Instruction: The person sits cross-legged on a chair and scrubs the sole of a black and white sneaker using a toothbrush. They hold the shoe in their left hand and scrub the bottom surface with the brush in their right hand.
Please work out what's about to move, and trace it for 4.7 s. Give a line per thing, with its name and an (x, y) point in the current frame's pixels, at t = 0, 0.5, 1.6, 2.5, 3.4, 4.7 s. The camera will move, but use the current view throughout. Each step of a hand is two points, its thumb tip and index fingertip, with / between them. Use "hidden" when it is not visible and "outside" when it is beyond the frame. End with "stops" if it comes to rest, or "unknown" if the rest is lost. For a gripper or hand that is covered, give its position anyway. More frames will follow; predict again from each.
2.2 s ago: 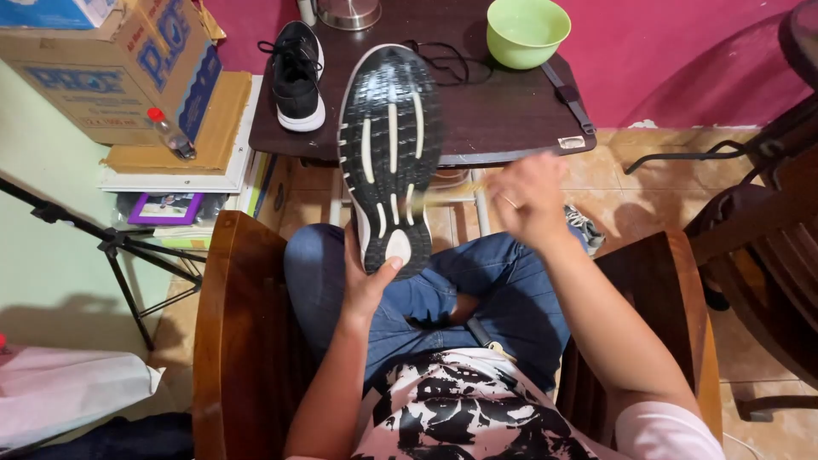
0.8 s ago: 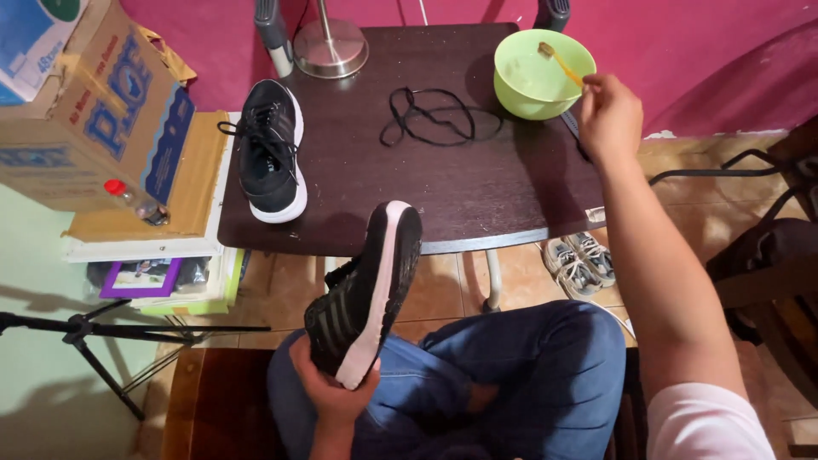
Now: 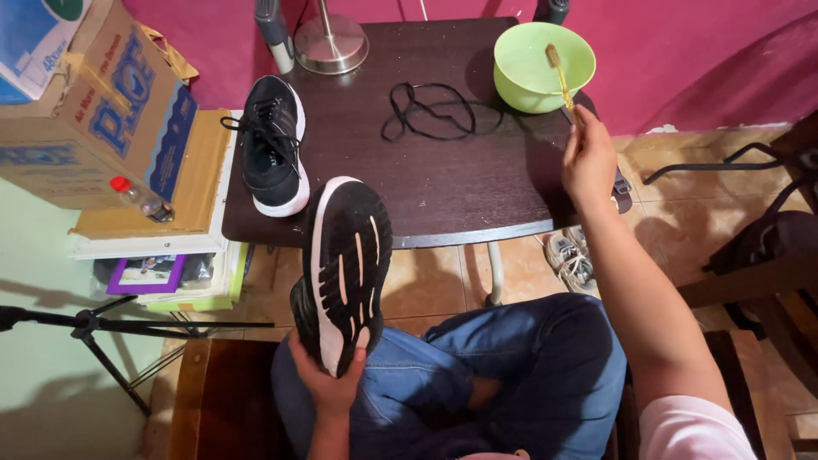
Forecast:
black and white sneaker without laces: (343, 273) (330, 276) (420, 321) (465, 361) (469, 357) (459, 351)
yellow toothbrush: (561, 79) (570, 77) (538, 363) (544, 416) (517, 434) (524, 399)
left hand: (360, 348)/(304, 321) (354, 354)/(296, 324) (407, 420)/(401, 374) (413, 435)/(414, 395) (420, 435)/(413, 389) (414, 435)/(412, 385)
right hand: (577, 127)/(580, 105) (582, 126)/(586, 103) (601, 395)/(581, 378) (606, 415)/(578, 414) (596, 433)/(569, 437) (606, 410)/(574, 408)

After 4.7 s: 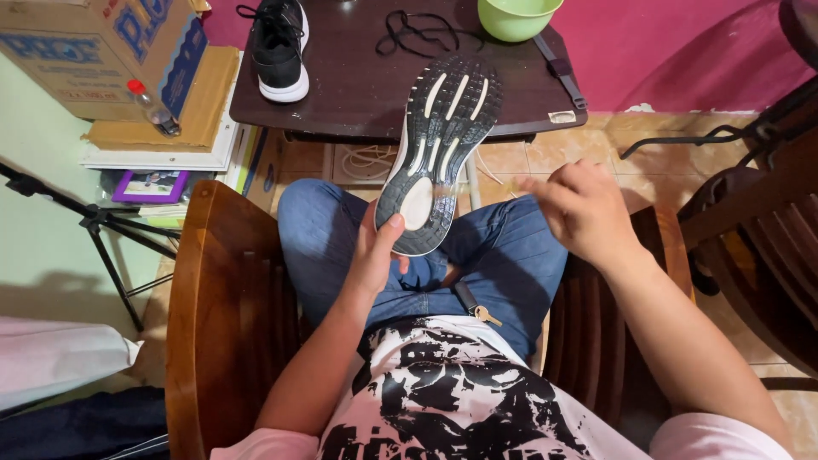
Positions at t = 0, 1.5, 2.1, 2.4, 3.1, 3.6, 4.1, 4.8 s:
black and white sneaker without laces: (437, 153) (447, 154) (445, 156) (444, 161) (428, 166) (402, 168) (392, 163) (392, 163)
yellow toothbrush: (486, 188) (456, 201) (441, 206) (441, 197) (420, 202) (407, 185) (387, 196) (407, 170)
left hand: (397, 215)/(398, 193) (419, 225)/(406, 200) (424, 225)/(406, 199) (416, 219)/(406, 200) (408, 210)/(400, 205) (363, 200)/(362, 200) (379, 216)/(344, 182) (382, 215)/(344, 178)
right hand: (548, 192)/(523, 187) (516, 207)/(495, 203) (505, 217)/(483, 211) (501, 218)/(483, 209) (471, 225)/(454, 211) (443, 209)/(428, 194) (422, 228)/(411, 212) (441, 211)/(428, 187)

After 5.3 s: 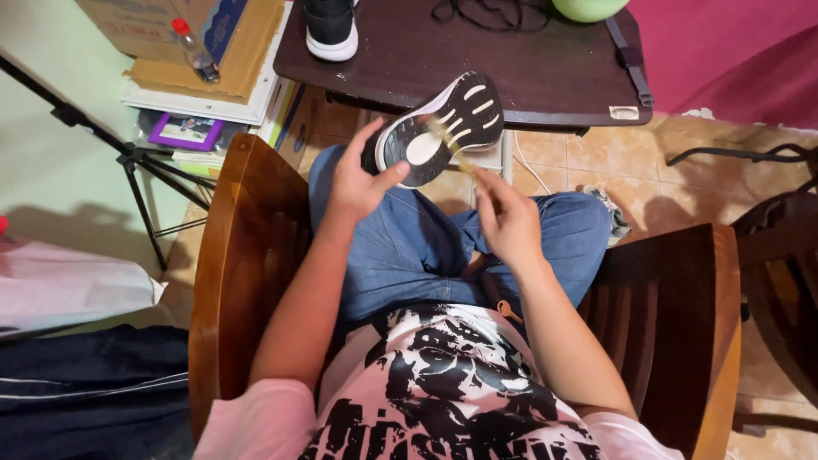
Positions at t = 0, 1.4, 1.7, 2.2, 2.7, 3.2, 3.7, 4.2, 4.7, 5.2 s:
black and white sneaker without laces: (435, 132) (453, 118) stops
yellow toothbrush: (454, 148) (459, 127) (442, 143) (450, 129) (443, 137) (447, 156) (429, 157) (443, 158) (456, 154) (457, 154)
left hand: (410, 166)/(381, 120) (419, 151)/(405, 107) (419, 151)/(407, 105) (426, 189)/(409, 102) stops
right hand: (480, 194)/(475, 172) (479, 176)/(473, 150) (462, 188)/(455, 165) (473, 182)/(468, 157) (483, 178)/(468, 162) (491, 177)/(477, 167) (480, 175)/(465, 165) (492, 174)/(478, 166) (498, 180)/(484, 168) (491, 186)/(478, 168)

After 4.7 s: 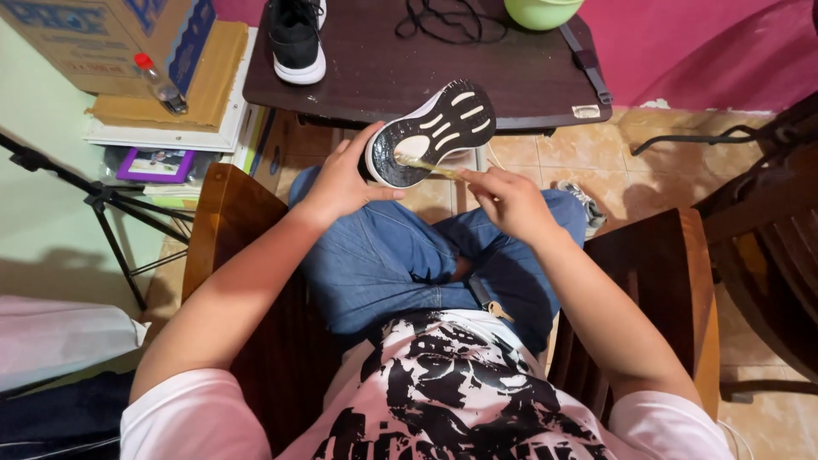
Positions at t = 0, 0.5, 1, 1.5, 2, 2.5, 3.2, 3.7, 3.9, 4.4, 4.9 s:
yellow toothbrush: (433, 166) (434, 167) (434, 171) (425, 176) (428, 184) (426, 183) (445, 183) (444, 168) (446, 172) (484, 162) (492, 154)
right hand: (476, 188)/(462, 178) (470, 194)/(457, 178) (471, 190)/(461, 179) (457, 198)/(448, 184) (459, 204)/(450, 191) (458, 200)/(450, 187) (493, 186)/(480, 184) (489, 171)/(483, 170) (496, 177)/(483, 175) (502, 187)/(497, 174) (499, 184)/(495, 166)

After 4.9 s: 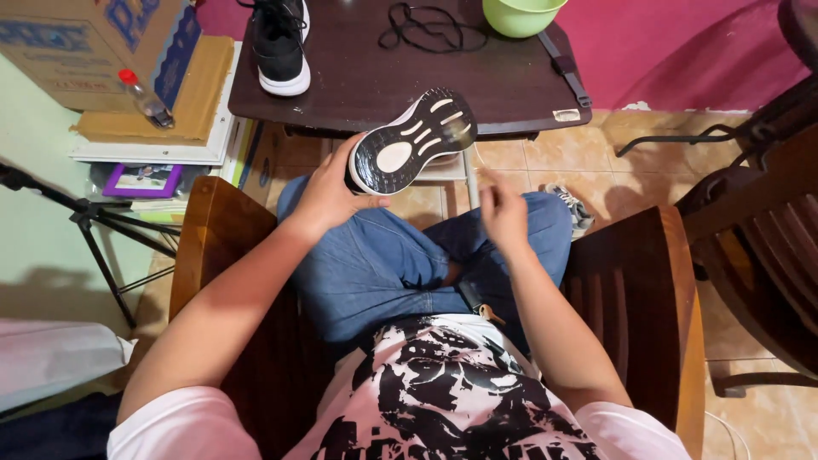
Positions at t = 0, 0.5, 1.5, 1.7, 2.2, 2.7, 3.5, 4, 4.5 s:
black and white sneaker without laces: (412, 142) (407, 135) (405, 141) (406, 142) (407, 144) (414, 158) (418, 160) stops
yellow toothbrush: (476, 158) (456, 170) (450, 152) (475, 131) (453, 148) (461, 154) (455, 191) (497, 148) (500, 150)
left hand: (396, 204)/(365, 131) (394, 185)/(356, 135) (376, 209)/(357, 131) (376, 213)/(358, 134) (376, 216)/(361, 135) (369, 223)/(373, 145) (370, 228)/(376, 150) stops
right hand: (483, 188)/(479, 171) (457, 206)/(462, 187) (475, 184)/(467, 168) (486, 163)/(482, 147) (468, 181)/(462, 160) (484, 200)/(478, 179) (484, 220)/(474, 203) (517, 187)/(511, 165) (529, 174)/(515, 156)

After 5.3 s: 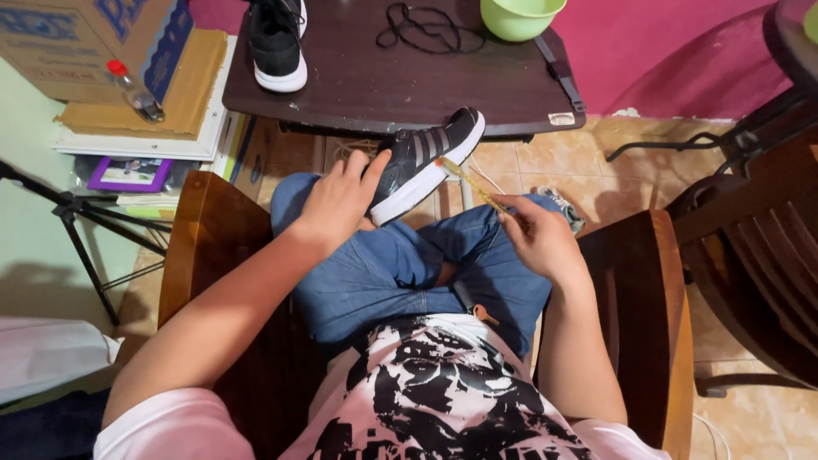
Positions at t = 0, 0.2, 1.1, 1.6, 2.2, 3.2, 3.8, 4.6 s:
black and white sneaker without laces: (423, 162) (425, 162) (422, 157) (420, 156) (413, 156) (408, 150) (406, 151) (413, 158)
yellow toothbrush: (470, 184) (433, 209) (467, 168) (443, 165) (447, 146) (455, 140) (432, 166) (460, 153)
left hand: (368, 229)/(384, 153) (370, 228)/(387, 154) (389, 231)/(382, 141) (391, 229)/(388, 139) (393, 226)/(384, 132) (393, 221)/(377, 126) (391, 219)/(375, 126) (383, 230)/(386, 136)
right hand: (502, 221)/(492, 201) (477, 243)/(463, 224) (504, 198)/(494, 183) (473, 172)/(470, 159) (466, 131)/(490, 129) (481, 119)/(502, 121) (455, 159)/(461, 165) (480, 149)/(489, 155)

